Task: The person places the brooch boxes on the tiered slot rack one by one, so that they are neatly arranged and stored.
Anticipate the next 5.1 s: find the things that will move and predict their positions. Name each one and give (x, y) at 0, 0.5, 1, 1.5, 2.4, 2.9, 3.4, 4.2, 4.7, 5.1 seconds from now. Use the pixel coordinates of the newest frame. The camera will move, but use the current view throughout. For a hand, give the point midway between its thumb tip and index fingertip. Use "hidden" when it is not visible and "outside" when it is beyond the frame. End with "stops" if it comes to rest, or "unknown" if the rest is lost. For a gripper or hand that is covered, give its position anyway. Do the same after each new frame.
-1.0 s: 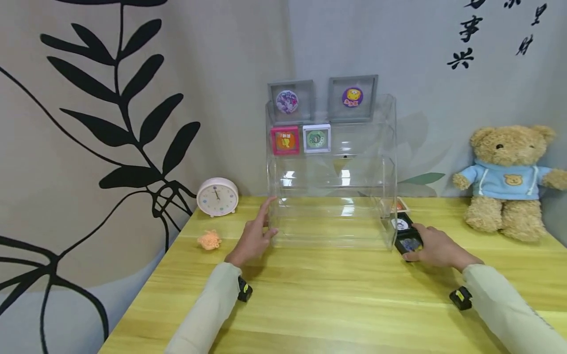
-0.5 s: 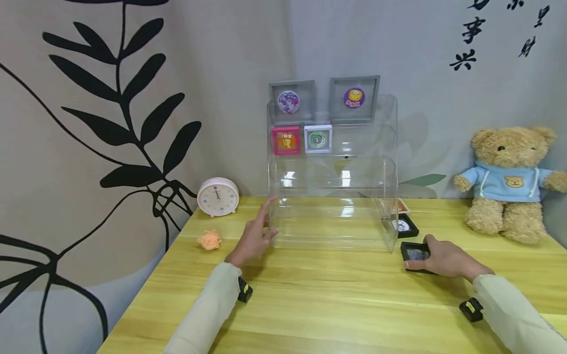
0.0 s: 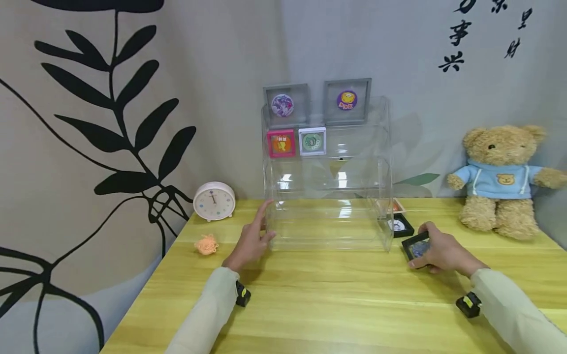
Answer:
black box with blue and yellow brooch: (418, 249) (417, 251) (410, 247) (413, 227) (393, 182) (373, 152) (354, 137) (344, 140) stops
right hand: (407, 247) (412, 238) (409, 238) (413, 217) (396, 174) (376, 145) (356, 129) (347, 132) (353, 132) (377, 141)

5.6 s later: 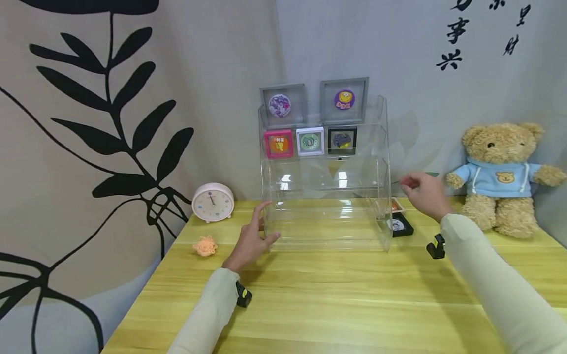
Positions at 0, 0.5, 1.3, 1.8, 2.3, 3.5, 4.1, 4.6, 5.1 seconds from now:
black box with white cartoon brooch: (398, 225) (397, 225) (400, 229) (411, 233) (417, 230) (348, 197) (315, 170) (298, 168) (290, 175)
right hand: (394, 185) (390, 215) (398, 221) (408, 223) (412, 217) (346, 188) (313, 165) (294, 162) (287, 169)

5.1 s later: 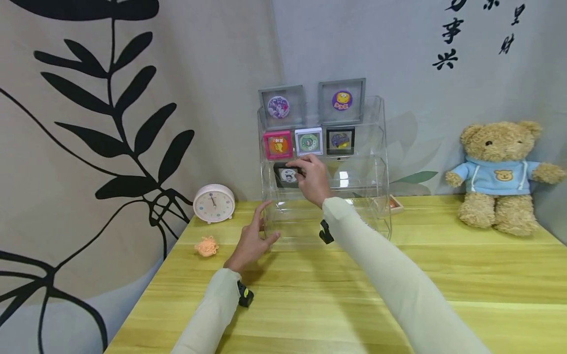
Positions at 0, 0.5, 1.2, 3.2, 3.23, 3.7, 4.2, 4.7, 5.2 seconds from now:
cream box with orange brooch: (391, 205) (391, 205) (391, 205) (397, 213) (397, 213) (408, 220) (414, 232) (418, 210) (404, 195)
right hand: (286, 170) (287, 169) (330, 177) (389, 209) (390, 211) (397, 218) (403, 215) (420, 196) (403, 186)

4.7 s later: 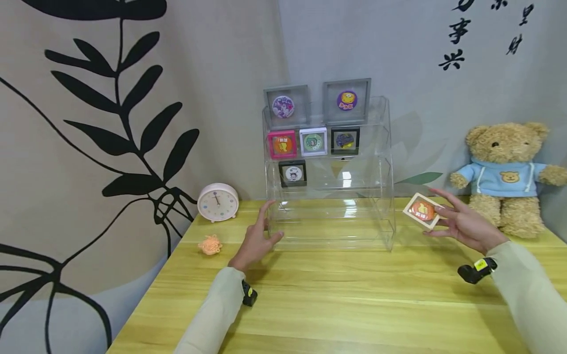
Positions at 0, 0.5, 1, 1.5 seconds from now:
cream box with orange brooch: (423, 211) (408, 196) (370, 178) (341, 161)
right hand: (424, 197) (407, 187) (369, 170) (340, 157)

